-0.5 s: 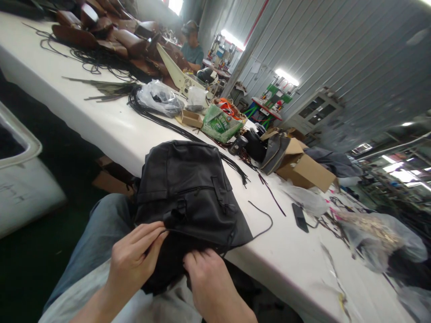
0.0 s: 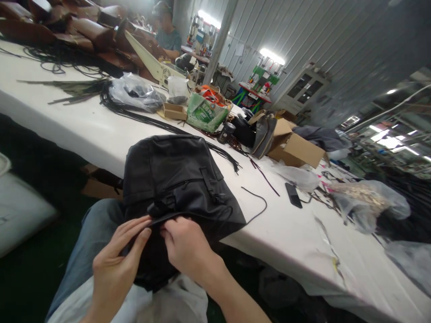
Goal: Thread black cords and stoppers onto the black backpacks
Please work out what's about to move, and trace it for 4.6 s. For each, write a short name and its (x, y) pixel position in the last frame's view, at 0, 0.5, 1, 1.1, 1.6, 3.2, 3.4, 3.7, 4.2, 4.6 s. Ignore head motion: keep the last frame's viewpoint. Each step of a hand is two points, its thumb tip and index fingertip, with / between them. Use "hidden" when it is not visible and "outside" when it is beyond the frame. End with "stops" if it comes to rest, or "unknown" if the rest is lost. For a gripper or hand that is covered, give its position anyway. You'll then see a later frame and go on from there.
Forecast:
left hand: (148, 232)/(146, 221) (132, 265)/(127, 248) (131, 261)/(131, 244) stops
right hand: (164, 232)/(161, 234) (154, 239)/(152, 241) (144, 248)/(142, 246) (142, 249)/(142, 246) (140, 253)/(138, 252) (148, 224)/(163, 235) (148, 228)/(152, 231) (152, 242)/(154, 233) (152, 251)/(155, 249) (152, 256)/(152, 256)

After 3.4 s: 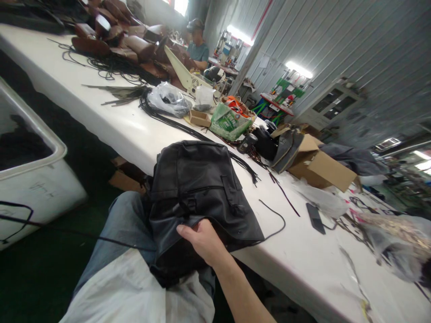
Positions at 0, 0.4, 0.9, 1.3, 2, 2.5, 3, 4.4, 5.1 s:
black backpack: (197, 203) (197, 204) (200, 201) (200, 201) (203, 203) (200, 201) (201, 206) (201, 202) (203, 197)
right hand: (177, 226)/(178, 229) (178, 239)/(178, 231) (177, 248)/(178, 247) (177, 252)/(175, 253) (178, 256)/(177, 257) (180, 258)/(177, 254) (226, 246)/(220, 248) (263, 249)/(259, 249) (219, 260)/(213, 259)

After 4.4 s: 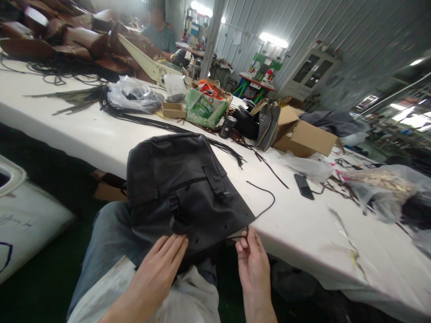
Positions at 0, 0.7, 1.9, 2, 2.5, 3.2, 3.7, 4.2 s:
black backpack: (182, 197) (181, 192) (180, 195) (180, 194) (185, 205) (180, 207) (177, 207) (185, 200)
black drawstring cord: (271, 205) (273, 202) (272, 201) (273, 201) (193, 220) (203, 208) (206, 212) (279, 206)
left hand: (175, 258)/(189, 242) (191, 233)/(196, 230) (195, 233)/(200, 230) (198, 232)/(201, 229) (201, 191)/(195, 186) (234, 181)/(230, 179) (237, 190)/(231, 188) (198, 180)/(193, 173)
right hand: (250, 229)/(248, 230) (205, 251)/(199, 252) (199, 238)/(193, 246) (199, 238)/(194, 246) (199, 244)/(195, 250) (203, 246)/(196, 253) (194, 241)/(190, 260) (242, 234)/(228, 242)

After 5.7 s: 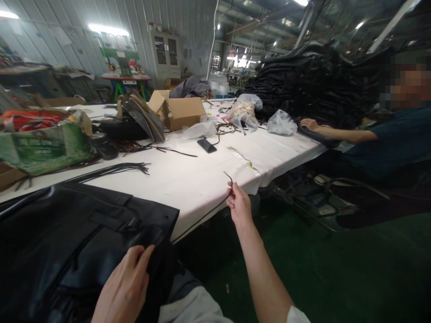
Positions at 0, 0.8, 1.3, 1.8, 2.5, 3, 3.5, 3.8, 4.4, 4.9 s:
black backpack: (81, 247) (87, 246) (78, 253) (47, 271) (32, 296) (28, 300) (34, 293) (36, 288) (39, 289) (40, 287)
black drawstring cord: (205, 215) (154, 271) (159, 269) hidden hidden (168, 232) (168, 239) (166, 237) (175, 217) (175, 216)
right hand: (231, 181)/(226, 184) (156, 278)/(149, 280) (152, 281)/(147, 292) (171, 225)/(173, 210) (145, 219)/(139, 218) (155, 224)/(145, 215) (172, 234)/(171, 232) (169, 238)/(158, 240) (172, 218)/(166, 219) (171, 218)/(165, 217)

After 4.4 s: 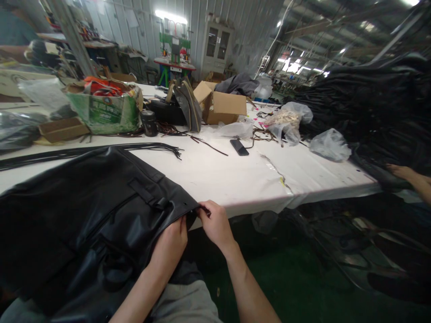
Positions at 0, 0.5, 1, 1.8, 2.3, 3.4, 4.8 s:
black backpack: (91, 229) (92, 228) (92, 229) (97, 225) (101, 223) (104, 222) (99, 228)
black drawstring cord: (200, 208) (201, 208) (201, 208) (200, 208) (201, 208) (224, 198) (233, 194)
left hand: (186, 217)/(189, 212) (184, 215)/(188, 211) (185, 216)/(190, 211) (185, 214)/(188, 212) (186, 215)/(190, 213) (184, 224)/(181, 218) (196, 234)/(189, 211)
right hand: (198, 208)/(193, 208) (198, 209)/(193, 206) (198, 210)/(191, 207) (197, 210)/(191, 206) (197, 209)/(191, 205) (259, 178)/(261, 182) (198, 198)/(193, 201)

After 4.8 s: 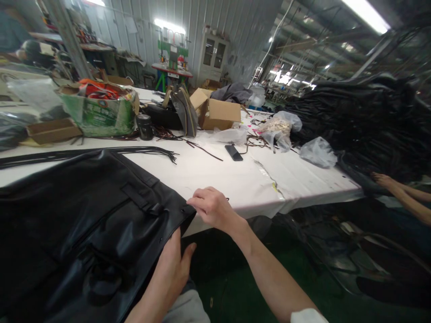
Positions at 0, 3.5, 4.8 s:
black backpack: (88, 235) (79, 230) (83, 252)
black drawstring cord: (227, 199) hidden (166, 249)
left hand: (190, 240)/(183, 216) (148, 267)/(156, 248) (155, 245)/(161, 235)
right hand: (193, 203)/(187, 206) outside/(109, 302) (165, 246)/(160, 244)

